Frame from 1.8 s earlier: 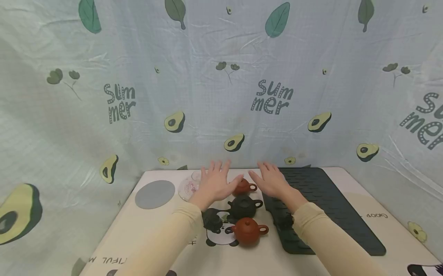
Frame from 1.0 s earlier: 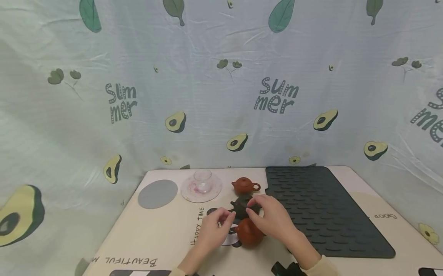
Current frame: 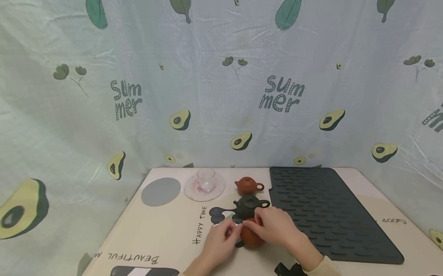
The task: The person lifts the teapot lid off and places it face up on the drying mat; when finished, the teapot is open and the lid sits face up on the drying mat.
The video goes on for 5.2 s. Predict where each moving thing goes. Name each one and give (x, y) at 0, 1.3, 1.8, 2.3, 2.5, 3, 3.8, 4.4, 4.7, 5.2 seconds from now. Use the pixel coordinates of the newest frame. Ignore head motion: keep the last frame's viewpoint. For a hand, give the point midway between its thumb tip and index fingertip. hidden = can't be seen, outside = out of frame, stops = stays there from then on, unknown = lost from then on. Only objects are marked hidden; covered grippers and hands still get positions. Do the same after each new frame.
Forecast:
large red-brown clay teapot lid: (251, 223) (251, 222) (252, 222) (251, 212) (252, 208) (257, 202) (274, 191) (299, 192) (313, 192) (333, 201)
right hand: (249, 225) (248, 225) (250, 223) (248, 210) (249, 207) (253, 194) (264, 189) (291, 190) (305, 192) (328, 200)

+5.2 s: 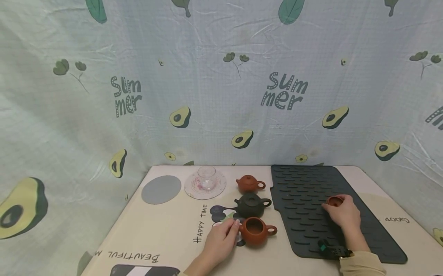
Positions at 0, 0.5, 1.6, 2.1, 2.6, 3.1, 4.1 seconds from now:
right hand: (329, 200) (336, 202) (337, 202) (337, 202) (340, 199) (339, 190) (249, 197)

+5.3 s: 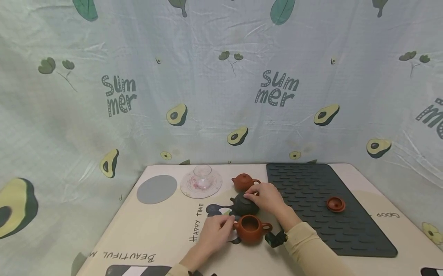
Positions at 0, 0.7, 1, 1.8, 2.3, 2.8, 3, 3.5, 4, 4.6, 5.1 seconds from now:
left hand: (230, 222) (225, 200) stops

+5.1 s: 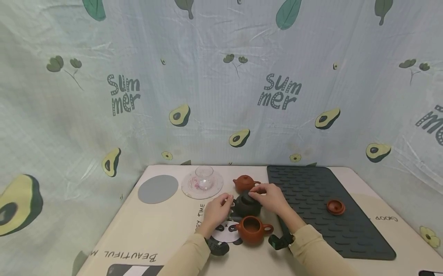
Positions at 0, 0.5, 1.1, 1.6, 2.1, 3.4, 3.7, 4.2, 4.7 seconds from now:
black clay teapot lid: (247, 197) (252, 191) (261, 187) (269, 187) (282, 189) (303, 199) (308, 202) stops
right hand: (248, 193) (250, 187) (260, 182) (266, 180) (276, 186) (298, 198) (302, 201) stops

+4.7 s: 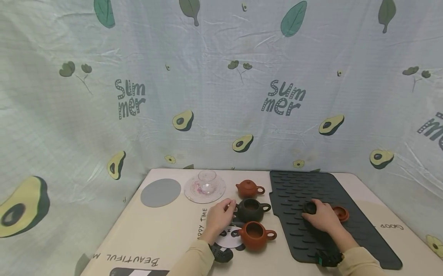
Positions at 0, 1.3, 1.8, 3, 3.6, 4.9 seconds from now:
left hand: (232, 204) (233, 204) (233, 205) (232, 205) (232, 206) (233, 193)
right hand: (305, 207) (291, 196) (282, 194) (259, 189) (247, 179) (245, 184)

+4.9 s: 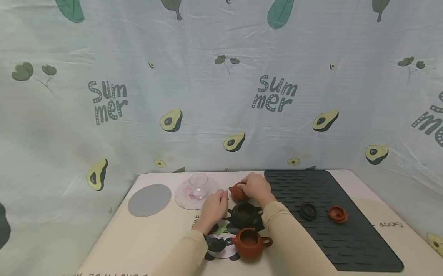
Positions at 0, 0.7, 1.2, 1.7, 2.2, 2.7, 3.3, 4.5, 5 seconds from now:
small red-brown clay teapot lid: (239, 187) (240, 184) (242, 182) (241, 183) (241, 183) (242, 182) (242, 182) (243, 177) (244, 177)
left hand: (223, 196) (226, 186) stops
right hand: (236, 186) (236, 182) (237, 181) (237, 181) (238, 182) (238, 181) (238, 180) (244, 174) (245, 175)

